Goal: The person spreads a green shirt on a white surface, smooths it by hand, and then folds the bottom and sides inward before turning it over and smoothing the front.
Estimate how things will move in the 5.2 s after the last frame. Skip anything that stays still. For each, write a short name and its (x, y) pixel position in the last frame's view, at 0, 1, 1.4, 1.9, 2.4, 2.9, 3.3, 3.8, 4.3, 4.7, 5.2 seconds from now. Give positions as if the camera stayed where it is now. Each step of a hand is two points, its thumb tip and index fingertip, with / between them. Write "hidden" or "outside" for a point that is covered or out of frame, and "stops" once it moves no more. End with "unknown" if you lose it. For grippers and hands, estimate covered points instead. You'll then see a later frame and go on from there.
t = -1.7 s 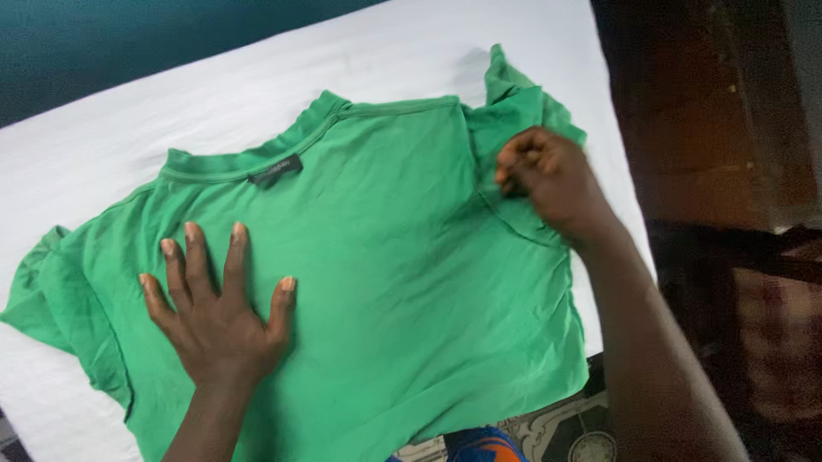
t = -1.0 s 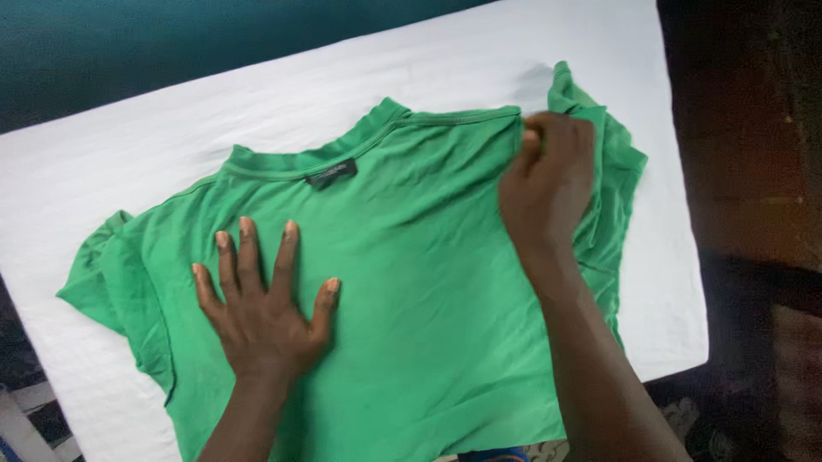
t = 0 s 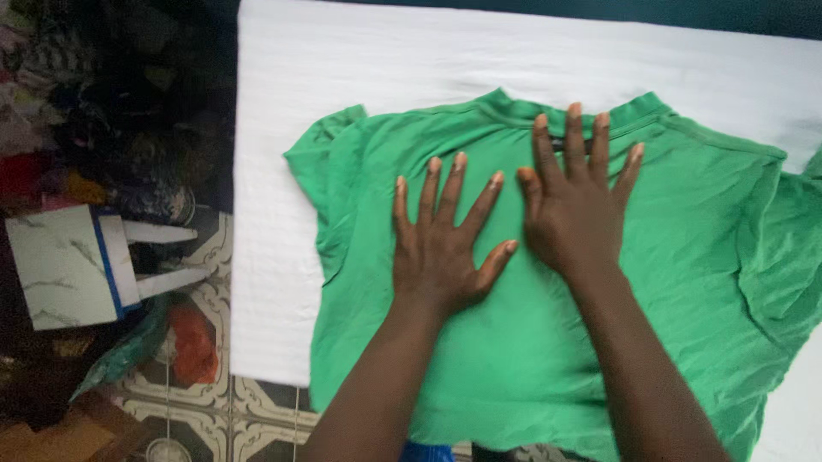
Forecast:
green T-shirt: (559, 276) (559, 276) (559, 276) (554, 362) (541, 297) (531, 306) (548, 296) (545, 299) (533, 299) (527, 421) (523, 408)
left hand: (513, 244)/(497, 174) (515, 254)/(503, 189) (291, 338)/(276, 319) (306, 413)/(289, 397) (465, 450)/(484, 418) outside/(482, 415) (466, 419)/(468, 388) (311, 382)/(301, 353) (356, 300)/(343, 278) outside/(312, 428) (460, 402)/(439, 358)
right hand: (521, 167)/(537, 111) (571, 368)/(609, 321) (741, 421)/(775, 418) outside outside/(533, 423) outside/(533, 428) (624, 428)/(643, 409) outside (744, 352)/(770, 332) outside (600, 425)/(628, 391)

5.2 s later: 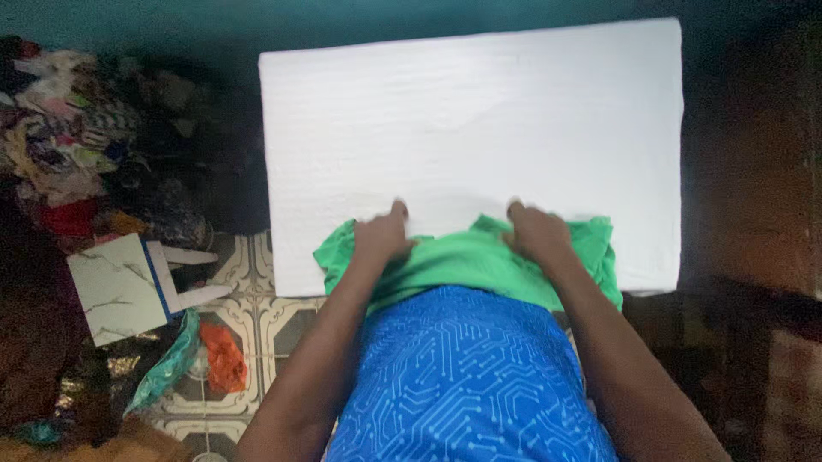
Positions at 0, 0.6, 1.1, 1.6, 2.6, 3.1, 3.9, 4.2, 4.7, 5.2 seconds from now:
green T-shirt: (465, 263) (469, 106) (462, 149) (466, 124) (471, 146) (479, 146) (486, 134) (480, 125) (473, 120) (473, 143)
left hand: (418, 238)/(401, 215) outside (372, 247)/(366, 229) (411, 251)/(388, 240) (391, 193)/(385, 166) (418, 237)/(421, 206) (522, 259)/(506, 216) (522, 232)/(506, 215) (481, 181)/(459, 138) (444, 255)/(441, 240)
right hand: (501, 239)/(513, 218) outside (552, 256)/(562, 252) (462, 246)/(461, 235) (495, 201)/(505, 174) (466, 218)/(453, 187) (496, 232)/(504, 212) (486, 232)/(489, 218) (491, 135)/(512, 122) (477, 265)/(472, 237)

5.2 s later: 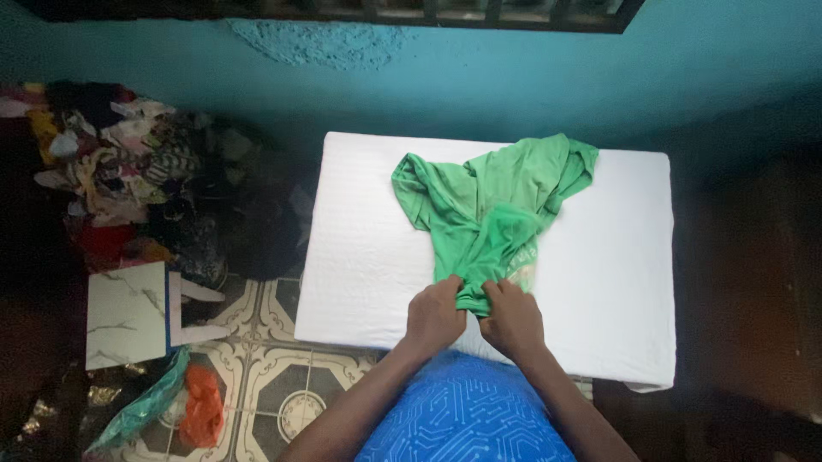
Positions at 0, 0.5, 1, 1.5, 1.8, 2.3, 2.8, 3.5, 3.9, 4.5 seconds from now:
green T-shirt: (491, 216) (481, 187) (489, 204) (485, 202) (484, 204) stops
left hand: (460, 299)/(459, 286) (455, 196)/(447, 182) (449, 247)/(446, 229) (456, 257)/(456, 245) (455, 247)/(454, 229) (438, 248)/(434, 235) (453, 267)/(455, 245) (450, 260)/(446, 243) (458, 258)/(455, 242) (447, 249)/(458, 240)
right hand: (487, 315)/(485, 289) (480, 200)/(487, 181) (477, 249)/(474, 232) (477, 240)/(486, 225) (476, 250)/(477, 234) (470, 264)/(464, 240) (481, 247)/(482, 231) (477, 258)/(475, 243) (495, 250)/(496, 240) (478, 252)/(466, 245)

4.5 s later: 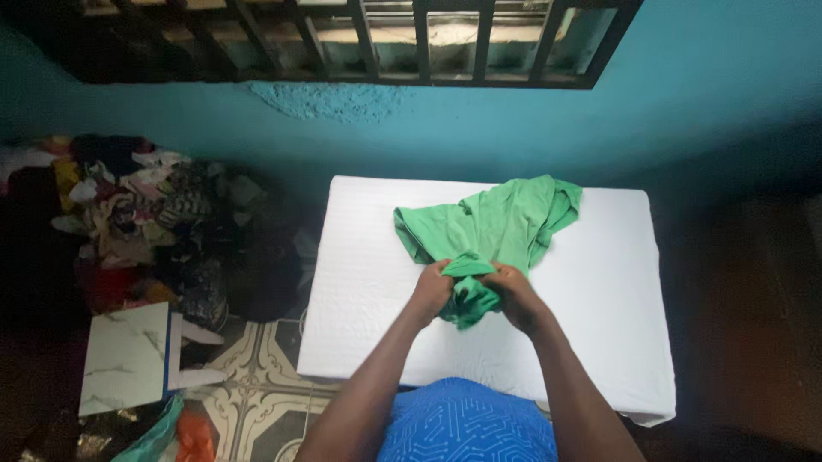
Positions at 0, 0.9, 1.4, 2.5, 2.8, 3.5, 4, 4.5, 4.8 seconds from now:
green T-shirt: (485, 237) (493, 232) (503, 242) (490, 258) (488, 241) (491, 252) (484, 242) (468, 247) (451, 299)
left hand: (454, 276)/(464, 268) (476, 266)/(480, 266) (382, 225)/(405, 229) (448, 300)/(439, 293) (403, 250)/(407, 260) (445, 301)/(436, 286) (465, 281)/(467, 274) (365, 223)/(364, 224) (346, 321)/(332, 315)
right hand: (484, 279)/(473, 273) (497, 261)/(489, 266) (635, 258)/(622, 258) (509, 326)/(515, 319) (585, 325)/(586, 323) (533, 336)/(540, 323) (511, 375)/(512, 367) (532, 373)/(539, 369) (568, 382)/(577, 378)

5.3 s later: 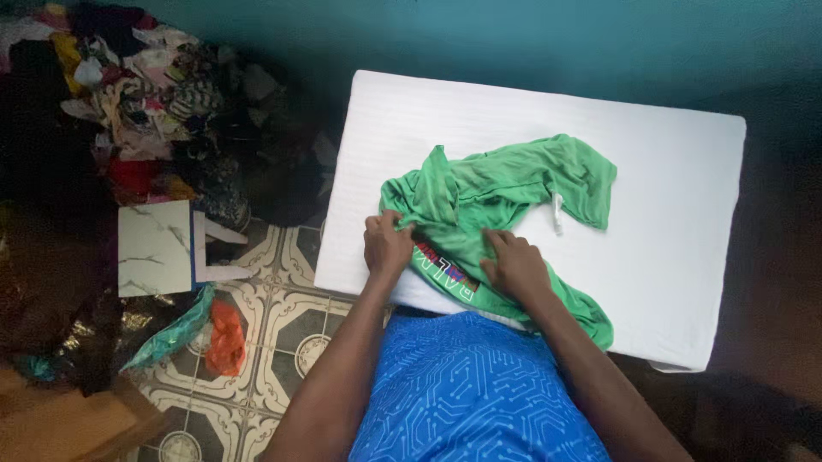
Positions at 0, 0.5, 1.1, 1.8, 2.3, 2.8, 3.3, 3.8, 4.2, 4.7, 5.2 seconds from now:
green T-shirt: (482, 225) (510, 238) (514, 218) (522, 220) (519, 221) (515, 225) (521, 227) (524, 233) stops
left hand: (414, 230)/(400, 217) (429, 248)/(427, 246) (434, 137)/(425, 133) (488, 244)/(488, 229) (479, 179)/(475, 162) (486, 220)/(488, 195) (491, 214)/(496, 190) (501, 231)/(509, 201) (492, 222)/(495, 196) (485, 210)/(480, 197) (482, 223)/(484, 197)
right hand: (484, 262)/(485, 232) (575, 314)/(585, 296) (527, 290)/(524, 264) (506, 259)/(519, 244) (507, 184)/(519, 165) (534, 210)/(532, 189) (517, 220)/(522, 192) (537, 213)/(542, 196) (520, 227)/(530, 206) (509, 236)/(516, 207) (525, 228)/(525, 203)

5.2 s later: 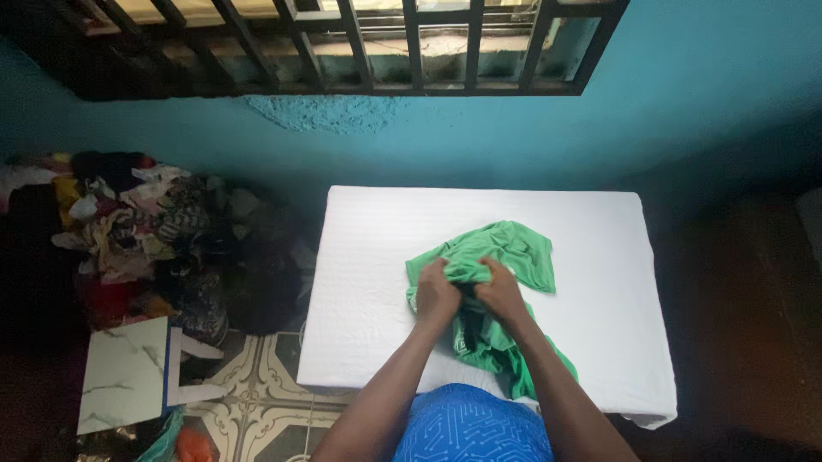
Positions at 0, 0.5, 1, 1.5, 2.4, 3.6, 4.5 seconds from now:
green T-shirt: (485, 286) (484, 286) (485, 285) (486, 285) (489, 291) (478, 302) (473, 216)
left hand: (446, 280)/(445, 257) (459, 294)/(463, 267) (456, 273)/(459, 258) (446, 271)/(443, 258) (460, 249)/(488, 266) (379, 328)/(384, 335) (346, 163)/(372, 169)
right hand: (483, 281)/(481, 260) (497, 277)/(501, 266) (490, 287)/(489, 267) (473, 290)/(469, 285) (483, 262)/(484, 277) (554, 365)/(554, 372) (638, 216)/(652, 210)

